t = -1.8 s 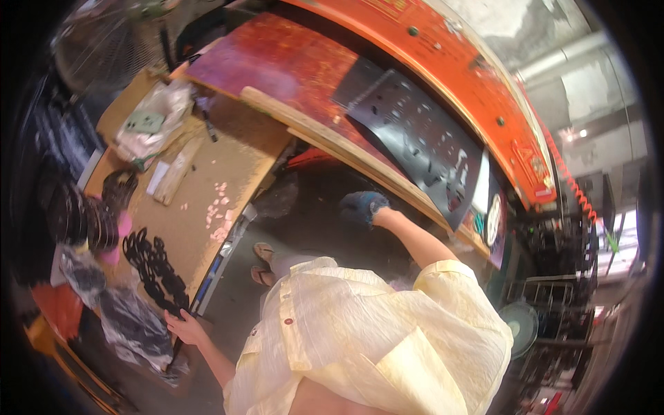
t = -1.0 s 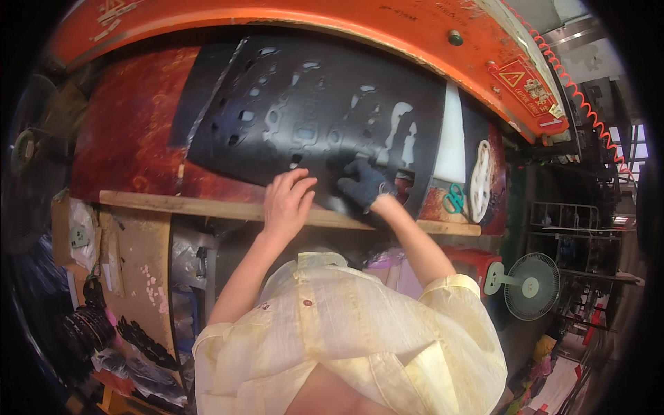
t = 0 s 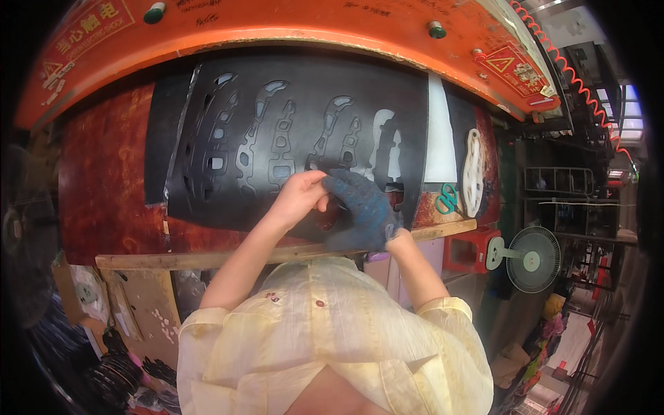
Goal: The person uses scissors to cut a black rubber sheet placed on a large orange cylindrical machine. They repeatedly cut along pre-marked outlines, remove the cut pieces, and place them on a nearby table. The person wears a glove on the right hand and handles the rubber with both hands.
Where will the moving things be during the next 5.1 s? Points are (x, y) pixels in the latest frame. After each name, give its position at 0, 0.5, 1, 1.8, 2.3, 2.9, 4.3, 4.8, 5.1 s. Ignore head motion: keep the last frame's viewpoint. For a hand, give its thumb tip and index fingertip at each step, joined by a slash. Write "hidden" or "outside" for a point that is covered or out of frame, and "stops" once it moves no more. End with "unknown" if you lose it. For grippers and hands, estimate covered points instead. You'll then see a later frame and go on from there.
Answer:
large black die-cut rubber sheet: (301, 143) (311, 137) (317, 136) (335, 141) (325, 143) (326, 140) (318, 139) (317, 139) (312, 140)
black rubber openwork cutout: (334, 140) (361, 118) (354, 122) (348, 159) (344, 156) (344, 148) (347, 149) (353, 147) (355, 148)
left hand: (330, 183)/(332, 192) (306, 201)/(304, 194) (359, 165)/(312, 126) (339, 117)/(351, 126) (346, 132)/(348, 129) (341, 135)/(346, 128) (348, 104)/(346, 115) (352, 108)/(342, 113) (350, 108)/(343, 108)
right hand: (336, 212)/(336, 175) (388, 84)/(388, 81) (380, 94)/(376, 93) (362, 221)/(352, 203) (373, 142)/(371, 141) (461, 150)/(457, 148) (374, 132)/(378, 118) (357, 156)/(360, 151) (363, 141)/(367, 132)

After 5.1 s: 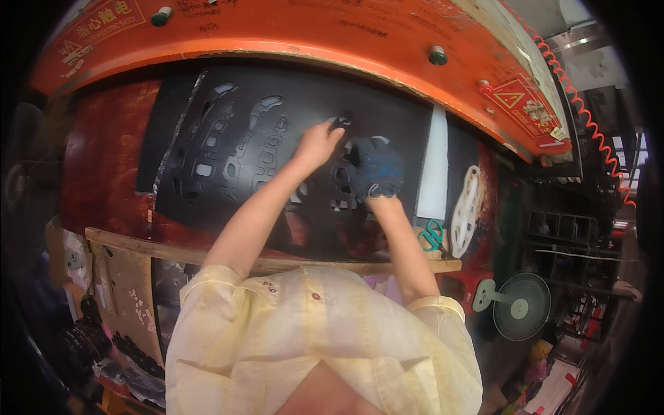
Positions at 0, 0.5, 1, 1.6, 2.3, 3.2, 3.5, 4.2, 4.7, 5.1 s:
large black die-cut rubber sheet: (296, 158) (296, 161) (293, 161) (294, 160) (294, 154) (298, 159) (297, 161) (277, 157) stops
black rubber openwork cutout: (340, 171) (331, 186) (326, 197) (332, 187) (337, 184) (346, 192) (342, 199) (284, 214) (295, 206) (297, 195)
left hand: (341, 130)/(335, 129) (341, 123)/(332, 129) (331, 152)/(327, 148) (346, 117)/(332, 129) (321, 140)/(321, 154) (343, 133)/(348, 133) (343, 128)/(349, 127) (273, 202)/(277, 195) (296, 218)/(301, 211) (294, 218)/(298, 211)
right hand: (347, 166)/(352, 157) (318, 213)/(331, 211) (344, 198)/(354, 176) (315, 209)/(322, 209) (363, 166)/(360, 155) (348, 180)/(354, 173) (376, 263)/(382, 253) (305, 139)/(305, 108) (305, 238)/(299, 210) (308, 221)/(303, 206)

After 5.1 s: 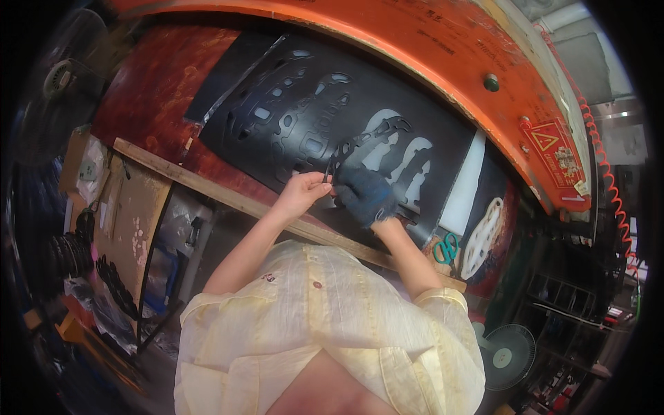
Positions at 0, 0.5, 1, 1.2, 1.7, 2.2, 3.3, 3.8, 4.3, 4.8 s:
large black die-cut rubber sheet: (344, 127) (344, 127) (344, 127) (344, 127) (344, 127) (344, 127) (335, 130) stops
black rubber openwork cutout: (351, 154) (273, 206) (96, 287) (82, 291) (113, 292) (116, 283) (101, 275) stops
left hand: (331, 186)/(336, 183) (251, 195)/(260, 190) (89, 279)/(94, 269) (70, 288)/(72, 281) (129, 305)/(131, 305) (126, 303)/(123, 303) (272, 172)/(276, 167) (271, 137)/(275, 125) (272, 160)/(282, 148) (279, 160)/(276, 119)
right hand: (344, 193)/(343, 177) (400, 183)/(391, 171) (288, 180)/(278, 171) (258, 194)/(260, 172) (269, 185)/(275, 164) (249, 195)/(256, 178) (288, 158)/(291, 136) (303, 184)/(308, 182) (366, 203)/(378, 191) (296, 170)/(305, 167)

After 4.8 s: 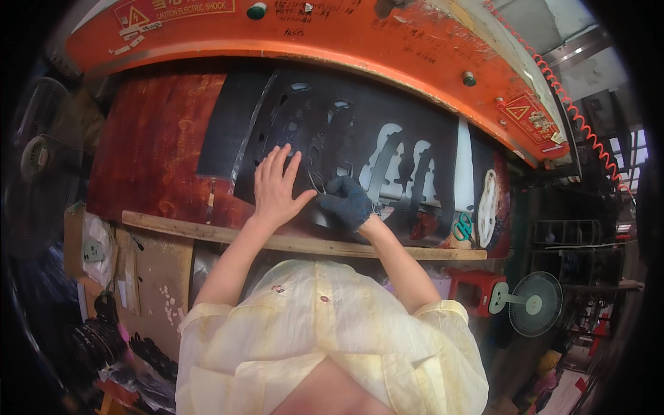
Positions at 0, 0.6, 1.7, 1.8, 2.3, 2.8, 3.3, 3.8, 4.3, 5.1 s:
large black die-cut rubber sheet: (353, 156) (347, 151) (349, 150) (355, 150) (360, 142) (374, 143) (365, 148) (357, 148) (333, 152) (331, 150)
black rubber openwork cutout: (282, 130) (282, 130) (282, 130) (282, 130) (282, 130) (282, 130) (282, 130) (282, 130) (282, 130) (289, 160)
left hand: (309, 194)/(299, 157) (314, 186)/(309, 164) (321, 117)/(355, 131) (323, 125)/(350, 136) (349, 133)/(347, 146) (358, 140)/(351, 154) (355, 147)/(354, 159) (348, 163)/(344, 164) (242, 185)/(239, 177) (253, 172)/(262, 169)
right hand: (326, 200)/(332, 194) (377, 128)/(378, 108) (354, 232)/(357, 210) (386, 200)/(385, 191) (360, 156)/(359, 151) (364, 161)/(366, 158) (361, 168)/(358, 168) (360, 167)/(371, 165) (376, 194)/(388, 175) (272, 221)/(280, 171)

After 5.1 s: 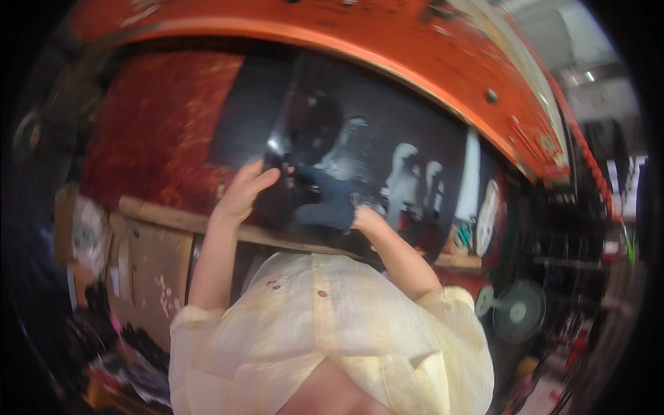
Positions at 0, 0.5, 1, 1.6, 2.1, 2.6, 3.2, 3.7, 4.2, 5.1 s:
large black die-cut rubber sheet: (363, 156) (378, 162) (361, 161) (365, 158) (368, 148) (371, 151) (373, 156) (374, 158) (368, 152) (371, 159)
black rubber openwork cutout: (306, 156) (305, 148) (329, 127) (332, 124) (297, 161) (301, 151) (305, 160) (300, 161) (288, 184) (279, 190)
left hand: (275, 168)/(283, 165) (257, 178)/(264, 176) (259, 187)/(257, 175) (279, 106)/(272, 115) (302, 96)/(307, 103) (312, 96)/(314, 107) (309, 89)/(312, 103) (299, 97)/(292, 108) (278, 113)/(268, 110) (306, 138)/(310, 140)
right hand: (294, 222)/(301, 168) (345, 165)/(345, 152) (367, 106)/(363, 104) (376, 101)/(371, 101) (350, 199)/(346, 185) (316, 116)/(320, 96) (328, 135)/(337, 113) (306, 146)/(307, 128) (325, 147)/(317, 143) (321, 171)/(322, 170)

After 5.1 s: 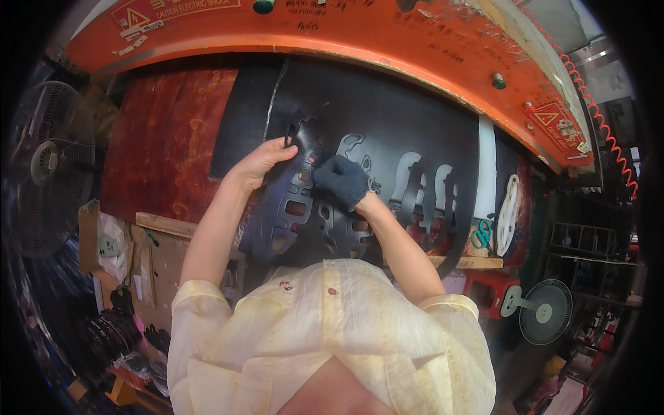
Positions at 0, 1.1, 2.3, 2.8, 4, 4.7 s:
black rubber openwork cutout: (285, 197) (321, 188) (317, 180) (301, 178) (317, 194) (330, 189)
left hand: (297, 147)/(303, 148) (316, 150)/(324, 146) (323, 125)/(328, 136) (320, 120)/(315, 136) (299, 151)/(305, 150) (322, 158)/(325, 147)
right hand: (319, 177)/(322, 176) (346, 155)/(347, 146) (342, 159)/(348, 140) (274, 239)/(274, 230) (316, 169)/(308, 164) (320, 174)/(324, 157)

